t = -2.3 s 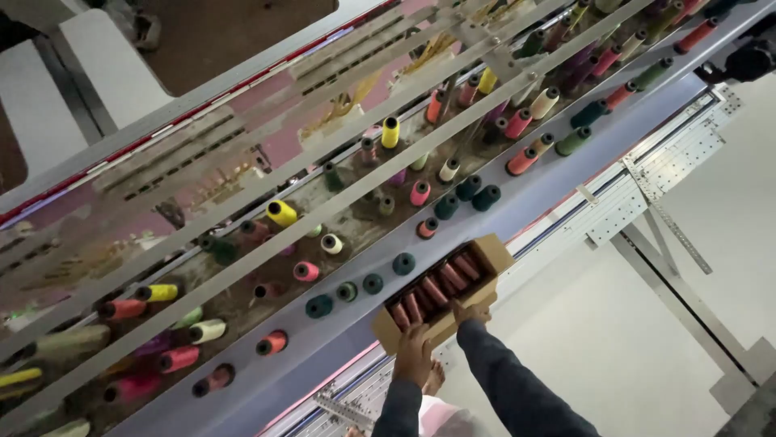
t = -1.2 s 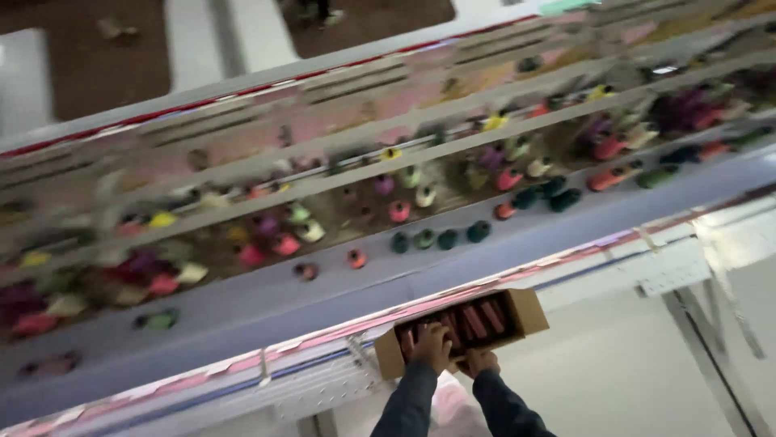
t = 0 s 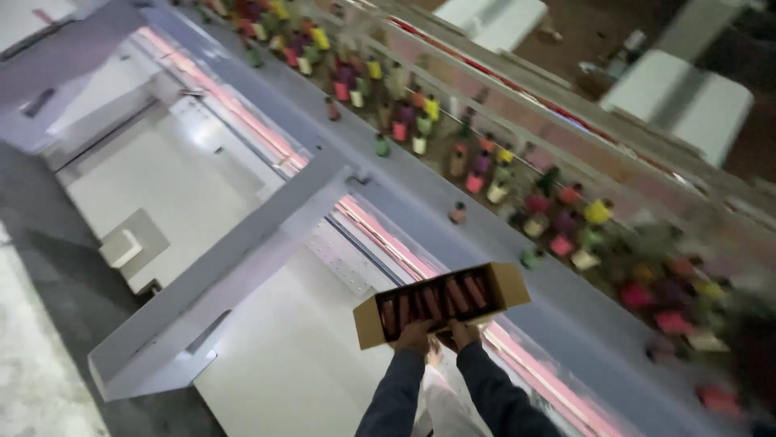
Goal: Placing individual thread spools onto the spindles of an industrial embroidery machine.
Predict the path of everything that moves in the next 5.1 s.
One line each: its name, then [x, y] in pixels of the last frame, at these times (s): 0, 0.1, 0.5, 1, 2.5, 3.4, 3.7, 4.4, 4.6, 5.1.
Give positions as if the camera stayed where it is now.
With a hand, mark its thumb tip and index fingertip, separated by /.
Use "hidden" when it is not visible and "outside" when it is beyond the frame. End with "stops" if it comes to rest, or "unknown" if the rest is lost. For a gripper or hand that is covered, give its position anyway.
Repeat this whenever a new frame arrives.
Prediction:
cardboard box of thread spools: [439, 303] [422, 284] [365, 239] [309, 208] hidden hidden hidden hidden hidden hidden
dusty pink thread spool: [664, 352] [664, 352] [664, 352] [664, 352] [664, 352] [664, 352] [664, 352] [665, 351] [656, 352] [736, 354]
left hand: [429, 336]/[435, 320] [417, 319]/[424, 300] [367, 273]/[373, 257] [306, 234]/[318, 220] [476, 272]/[491, 259] [590, 342]/[614, 337] [614, 346]/[636, 341] [617, 360]/[631, 347] [638, 356]/[640, 327] [668, 356]/[664, 363]
right hand: [440, 315]/[447, 322] [419, 300]/[431, 307] [363, 249]/[376, 255] [316, 213]/[324, 219] [491, 277]/[508, 273] [635, 363]/[654, 364] [651, 363]/[677, 356] [649, 357]/[645, 352] [648, 360]/[655, 364] [725, 372]/[719, 374]

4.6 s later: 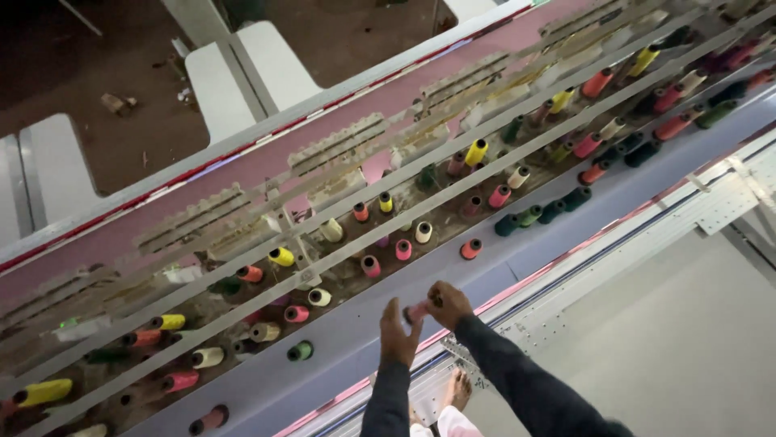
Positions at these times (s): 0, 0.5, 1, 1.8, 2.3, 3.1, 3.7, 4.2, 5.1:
dusty pink thread spool: [418, 311] [429, 287] [439, 273] [459, 280] [448, 288] [404, 244] [378, 224] [373, 221] [363, 215]
orange thread spool: [360, 212] [360, 212] [360, 212] [360, 212] [364, 227] [372, 260] [369, 311] [385, 325] [406, 327]
left hand: [420, 317]/[396, 297] [425, 301]/[430, 304] [444, 336]/[443, 340] [386, 285]/[380, 272] [370, 224]/[375, 206] [374, 272]/[366, 258] [352, 282]/[350, 283] [380, 296]/[365, 286] [398, 286]/[409, 291]
right hand: [427, 303]/[432, 298] [446, 282]/[447, 285] [442, 283]/[438, 277] [470, 281]/[461, 273] [454, 292]/[455, 291] [395, 251]/[402, 244] [370, 215]/[374, 199] [399, 288]/[416, 260] [407, 349]/[406, 345]

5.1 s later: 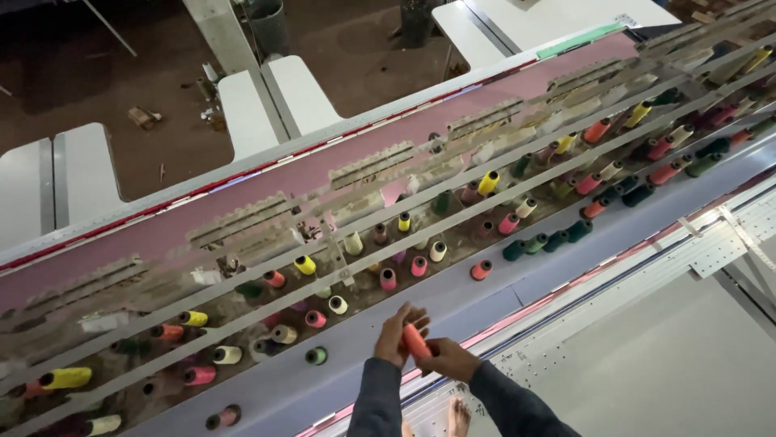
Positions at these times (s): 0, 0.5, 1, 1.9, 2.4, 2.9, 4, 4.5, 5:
orange thread spool: [416, 341] [486, 317] [498, 283] [409, 317] [446, 293] [484, 370] [544, 355] [482, 436] [494, 410]
left hand: [409, 303]/[418, 309] [384, 325]/[397, 320] [387, 329]/[401, 329] [388, 297]/[390, 285] [372, 299]/[382, 302] [366, 306]/[373, 307] [342, 398]/[348, 396] [456, 401]/[466, 407] [449, 381]/[452, 390]
right hand: [417, 362]/[415, 360] [489, 302]/[486, 311] [498, 283]/[502, 272] [390, 282]/[384, 265] [448, 275]/[440, 276] [457, 377]/[459, 371] [528, 339]/[522, 333] outside [465, 392]/[465, 382]

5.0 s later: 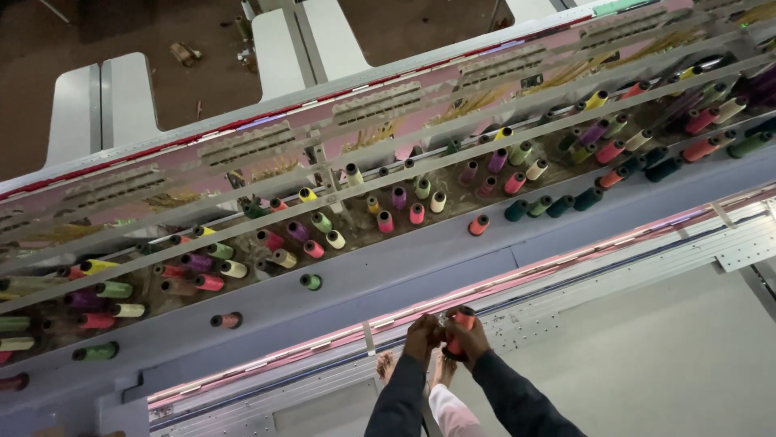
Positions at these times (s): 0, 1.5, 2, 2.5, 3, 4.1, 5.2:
orange thread spool: [460, 333] [427, 241] [458, 235] stops
dusty pink thread spool: [226, 320] [226, 320] [226, 320] [226, 320] [226, 320] [226, 320] [264, 321]
left hand: [434, 316]/[435, 324] [404, 291]/[394, 276] [395, 290]/[384, 274] [348, 326]/[338, 313] [245, 366]/[231, 355] [240, 333]/[227, 323] [277, 308]/[283, 305]
right hand: [445, 325]/[446, 317] [428, 246]/[434, 232] [443, 247]/[448, 221] [437, 252]/[438, 227] [258, 359]/[247, 331] [269, 321]/[259, 302] [280, 328]/[275, 308]

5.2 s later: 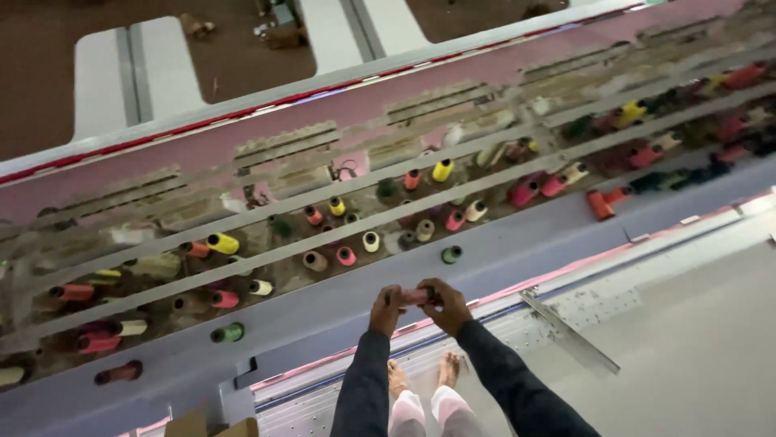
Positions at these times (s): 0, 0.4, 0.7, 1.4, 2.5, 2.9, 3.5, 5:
dusty pink thread spool: [415, 296] [482, 284] [535, 263] [576, 259] [507, 266] [480, 247] [455, 212] hidden
orange thread spool: [412, 180] [412, 180] [412, 180] [412, 180] [412, 180] [411, 182] [410, 185] [407, 214]
left hand: [399, 286]/[398, 284] [466, 284]/[455, 265] [495, 280]/[501, 294] [521, 308]/[527, 310] [422, 276]/[418, 269] [422, 211]/[420, 190] [418, 209]/[418, 188] [404, 227]/[404, 215]
right hand: [424, 305]/[419, 284] [474, 289]/[484, 272] [522, 270]/[527, 255] [563, 273]/[560, 248] [512, 264]/[505, 256] [482, 250]/[478, 246] [448, 225]/[443, 220] [431, 233]/[430, 229]

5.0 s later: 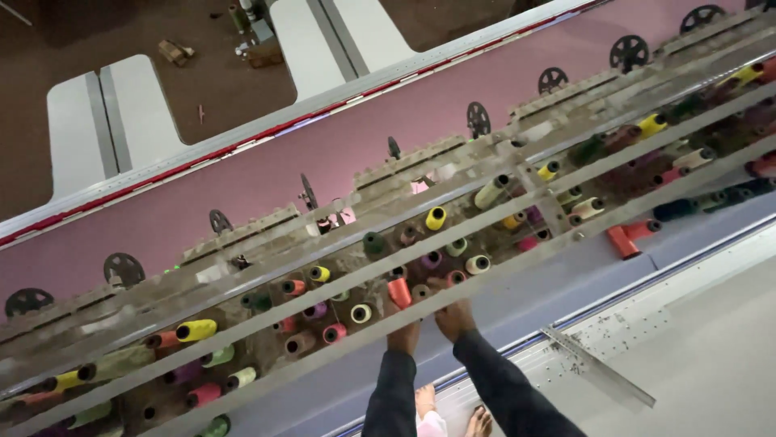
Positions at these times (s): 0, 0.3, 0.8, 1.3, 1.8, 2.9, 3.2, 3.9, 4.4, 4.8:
orange thread spool: [399, 289] [410, 321] [441, 359] [498, 373] [539, 326] [435, 366] [433, 349] [483, 367] [516, 393] [556, 340]
left hand: [399, 294]/[398, 282] [418, 305]/[422, 302] [423, 317]/[437, 324] [414, 332]/[424, 328] [401, 351]/[414, 351] [429, 338]/[425, 323] [408, 320]/[408, 318] [385, 331]/[396, 335] [382, 327]/[391, 327] [347, 326]/[326, 324]
right hand: [431, 295]/[429, 289] [437, 339]/[420, 337] [442, 381]/[445, 376] [508, 388]/[496, 350] [537, 316]/[544, 312] [422, 329]/[417, 301] [443, 331]/[427, 309] [464, 347]/[457, 333] [485, 390]/[489, 384] [534, 341]/[541, 327]

